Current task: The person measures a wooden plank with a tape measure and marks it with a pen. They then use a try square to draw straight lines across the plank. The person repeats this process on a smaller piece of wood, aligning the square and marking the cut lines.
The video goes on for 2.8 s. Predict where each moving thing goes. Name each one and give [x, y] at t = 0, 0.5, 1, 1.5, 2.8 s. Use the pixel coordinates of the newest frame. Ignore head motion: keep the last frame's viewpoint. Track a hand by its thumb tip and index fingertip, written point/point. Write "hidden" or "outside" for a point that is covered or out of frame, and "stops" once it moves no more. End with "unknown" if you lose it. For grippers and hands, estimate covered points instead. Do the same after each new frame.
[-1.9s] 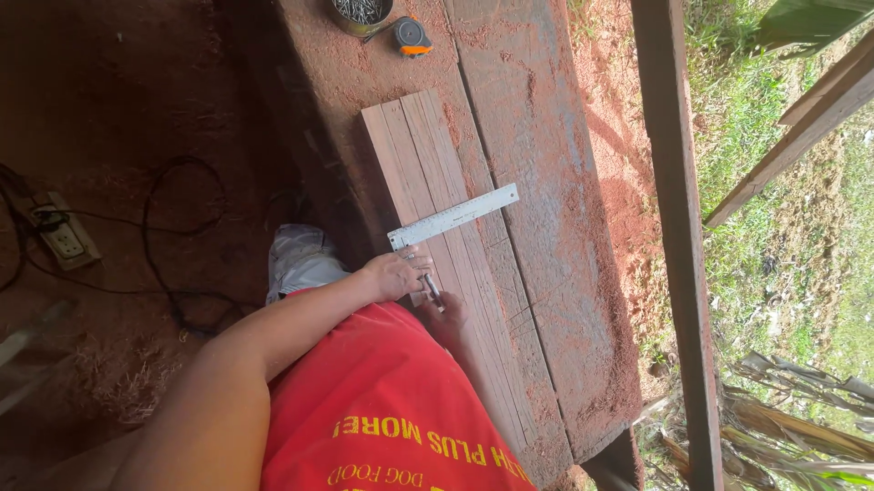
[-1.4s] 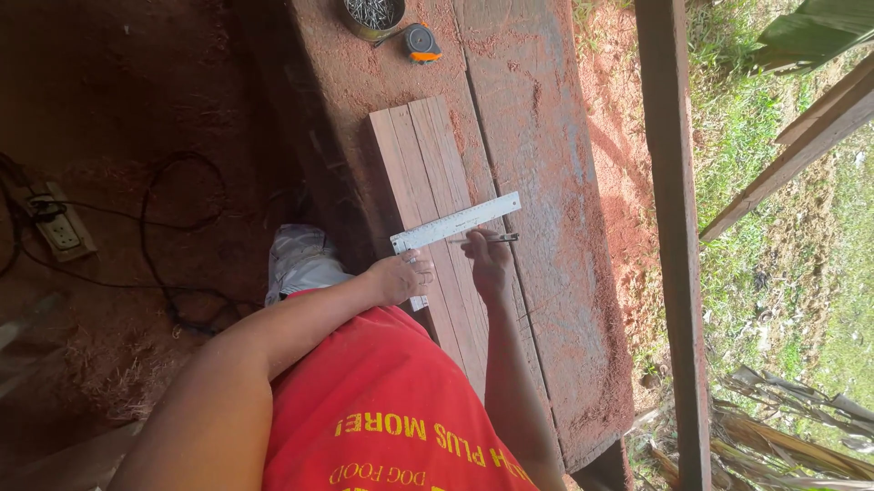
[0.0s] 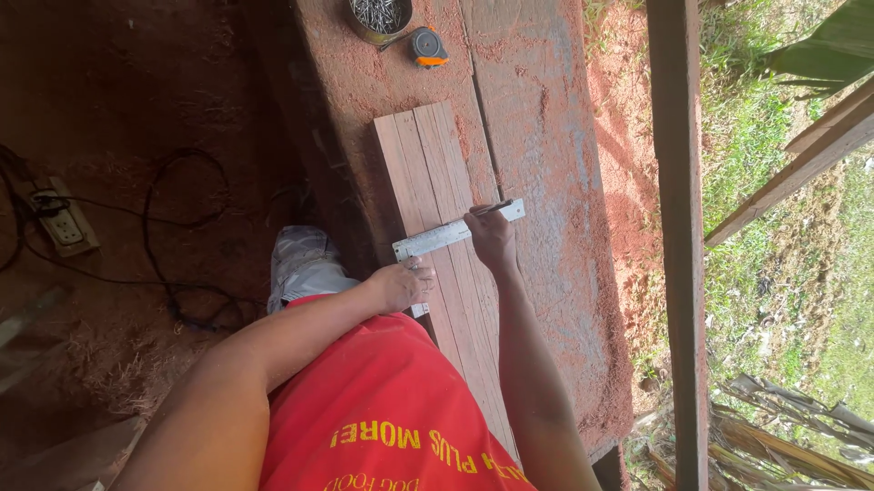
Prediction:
silver try square: [448, 233] [447, 234] [449, 234] [459, 228] [473, 215]
black and silver pen: [492, 209] [516, 201] [479, 222] [418, 240] [499, 229]
left hand: [416, 302]/[420, 301] [419, 302]/[427, 295] [418, 301]/[423, 300] [430, 294]/[430, 283] [440, 279]/[444, 278]
right hand: [468, 215]/[473, 209] [494, 206]/[500, 200] [477, 219]/[479, 211] [418, 240]/[417, 231] [474, 236]/[471, 236]

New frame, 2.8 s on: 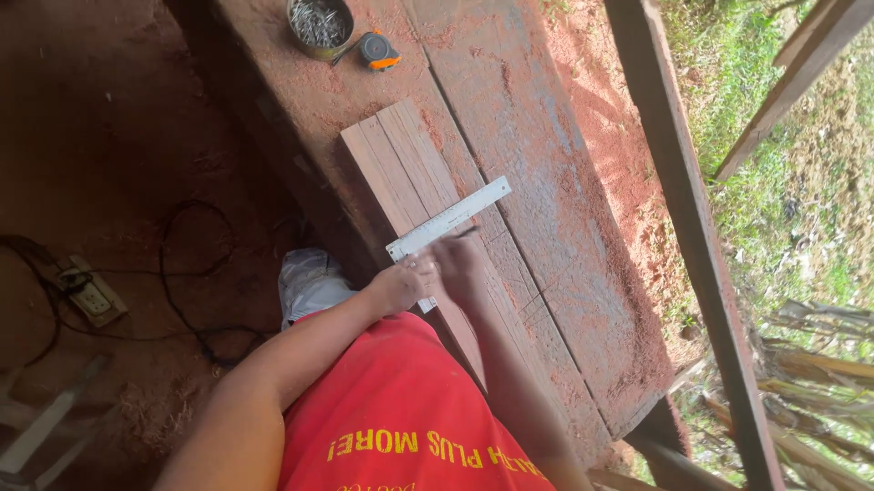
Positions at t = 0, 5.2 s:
silver try square: [440, 224] [571, 391]

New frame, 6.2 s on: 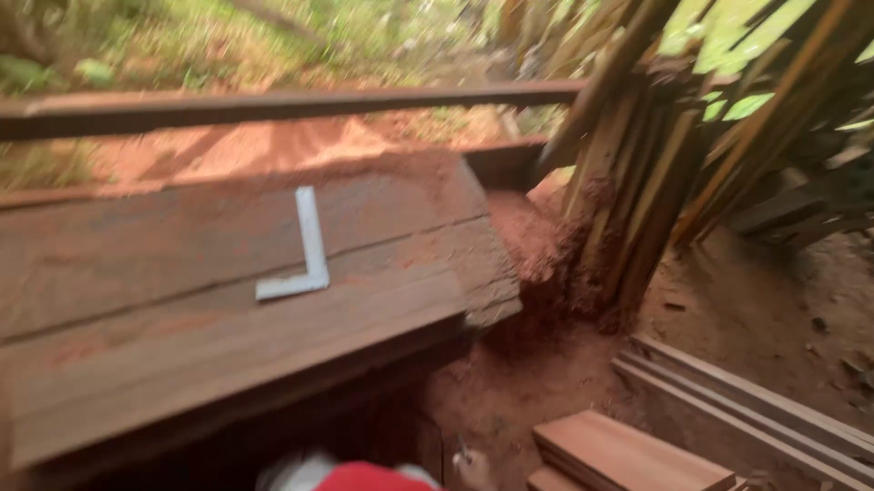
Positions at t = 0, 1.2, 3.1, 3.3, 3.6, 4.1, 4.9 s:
silver try square: [313, 247] [313, 247] [313, 247] [313, 247] [313, 247] [303, 214] [340, 204]
black and silver pen: [462, 451] [436, 439] [378, 474] [439, 404] [382, 297] [339, 272] [388, 257]
left hand: [271, 475]/[262, 465] [192, 459]/[168, 383] unknown
right hand: [453, 451]/[456, 460] [427, 440]/[426, 440] [385, 469]/[388, 467] [437, 408]/[431, 401] [374, 297]/[380, 302] [313, 281]/[337, 264] [376, 270]/[377, 272]

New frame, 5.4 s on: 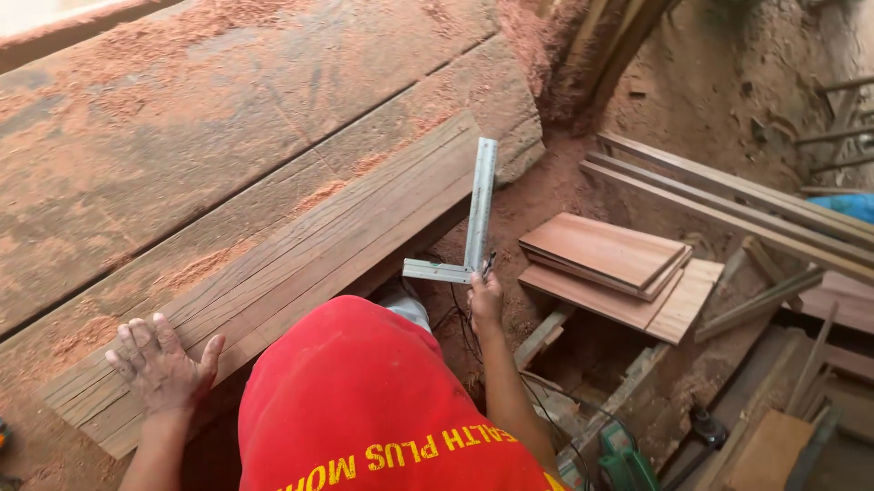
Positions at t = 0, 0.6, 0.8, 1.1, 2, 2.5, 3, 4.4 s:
silver try square: [479, 218] [434, 236] [426, 237] [419, 236] [396, 176] [382, 167] stops
black and silver pen: [488, 267] [455, 288] [451, 283] [449, 283] [425, 237] [415, 240] [383, 329] [422, 248]
orange and black tape measure: [4, 435] [4, 435] [4, 435] [4, 435] outside outside [372, 349] [193, 415]
left hand: [218, 335]/[154, 312] [231, 330]/[164, 309] [235, 332]/[168, 308] [236, 333]/[170, 311] [47, 440]/outside outside [382, 374]/[354, 346] [216, 433]/[200, 438]
right hand: [474, 271]/[473, 264] [443, 294]/[439, 287] [437, 293]/[432, 287] [436, 287]/[433, 280] [407, 225]/[405, 220] [398, 228]/[393, 222] [387, 335]/[382, 330] [422, 260]/[428, 256]

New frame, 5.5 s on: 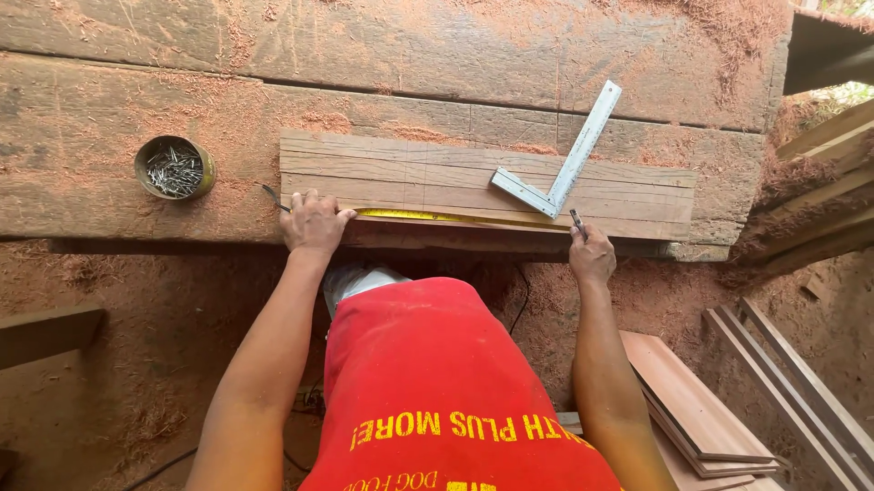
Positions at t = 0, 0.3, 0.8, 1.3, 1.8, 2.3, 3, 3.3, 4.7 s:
black and silver pen: [578, 225] [579, 223] [582, 222] [623, 236] [477, 227] [469, 233] [453, 236] [453, 237] [508, 286]
orange and black tape measure: [320, 213] [320, 214] [322, 215] [323, 216] [324, 216] [327, 218] [327, 219] [328, 220] [331, 238]
left hand: [356, 215]/[334, 210] [357, 215]/[335, 211] [357, 214]/[337, 210] [359, 215]/[339, 210] [359, 215]/[340, 210] [359, 216]/[340, 208] [360, 217]/[341, 209] [361, 217]/[341, 208] [364, 236]/[343, 231]
right hand: [576, 226]/[578, 231] [577, 226]/[577, 234] [578, 223]/[582, 225] [615, 213]/[611, 204] [448, 213]/[442, 212] [442, 219]/[442, 217] [427, 227]/[431, 222] [426, 227]/[430, 222] [496, 262]/[490, 254]

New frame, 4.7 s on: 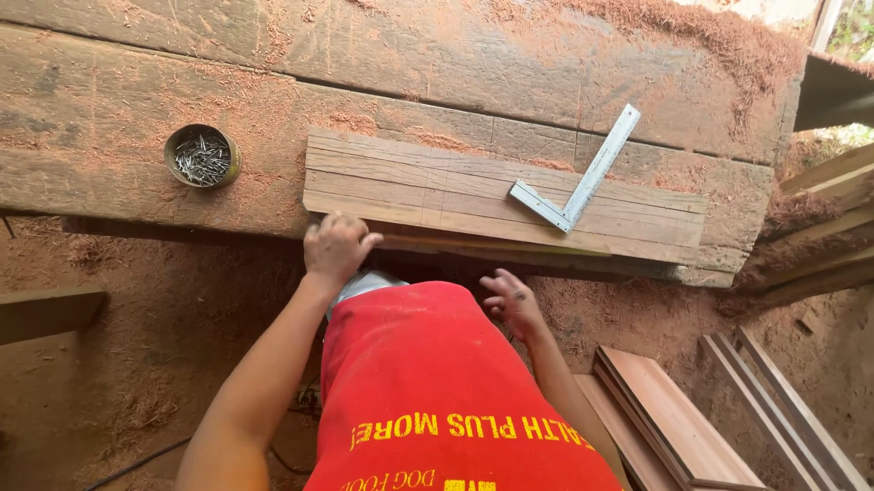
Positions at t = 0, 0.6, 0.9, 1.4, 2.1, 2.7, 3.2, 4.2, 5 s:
silver try square: [594, 176] [594, 176] [594, 176] [606, 157] [458, 176] [451, 166] [456, 161] stops
black and silver pen: [513, 299] [469, 281] [542, 234] [560, 209] [447, 265] [443, 243] [447, 240] [452, 250] [487, 168]
orange and black tape measure: [344, 239] [378, 268] [327, 214] [267, 137] [277, 164] stops
left hand: [378, 239]/[357, 233] [406, 276]/[386, 242] [352, 210]/[339, 202] [283, 127]/[278, 125] [418, 275]/[428, 233] [400, 240]/[417, 214] [405, 236]/[444, 193] [405, 235]/[444, 192] [406, 228]/[441, 192]
right hand: [504, 274]/[498, 266] [462, 262]/[460, 264] [528, 222]/[545, 214] [544, 210]/[556, 191] [444, 261]/[440, 240] [439, 239]/[436, 232] [440, 234]/[440, 224] [449, 240]/[451, 235] [480, 159]/[480, 152]

